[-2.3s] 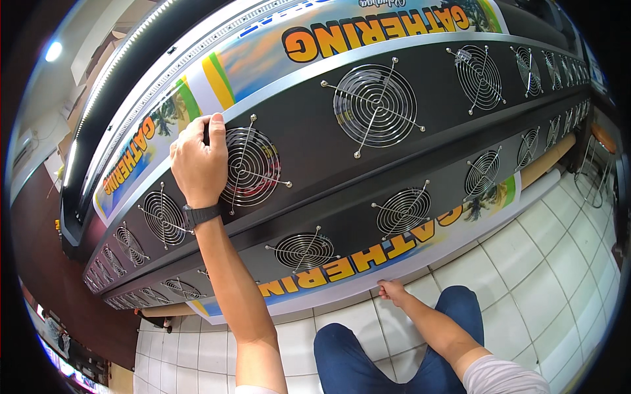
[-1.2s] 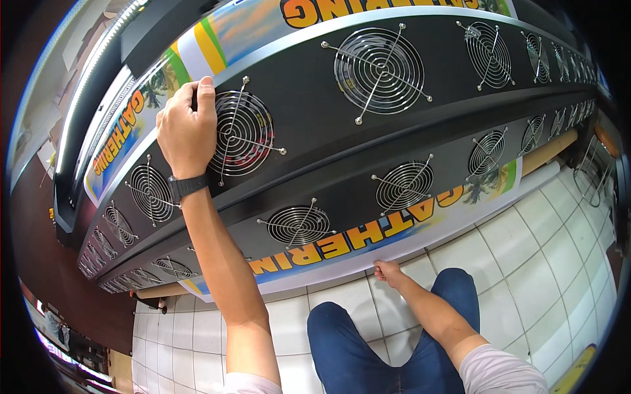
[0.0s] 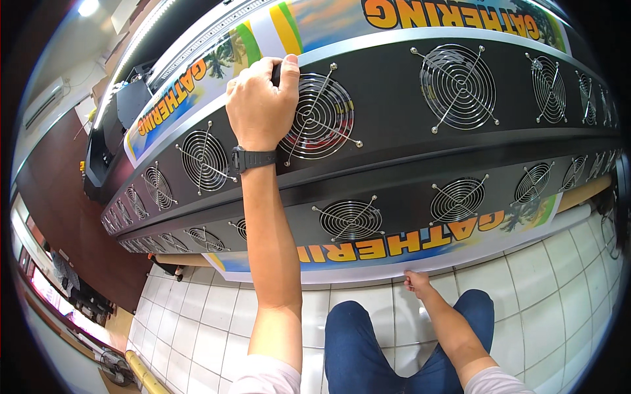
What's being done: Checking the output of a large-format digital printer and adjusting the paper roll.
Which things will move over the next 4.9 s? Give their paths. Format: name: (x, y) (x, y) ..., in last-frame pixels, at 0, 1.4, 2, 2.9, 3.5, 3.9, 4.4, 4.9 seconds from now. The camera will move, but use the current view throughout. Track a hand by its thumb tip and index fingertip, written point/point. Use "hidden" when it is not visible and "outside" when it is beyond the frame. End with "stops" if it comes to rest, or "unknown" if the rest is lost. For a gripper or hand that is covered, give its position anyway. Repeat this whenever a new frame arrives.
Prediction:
right hand: (404, 272)/(406, 276) (385, 256)/(386, 261) (425, 228)/(424, 224) stops

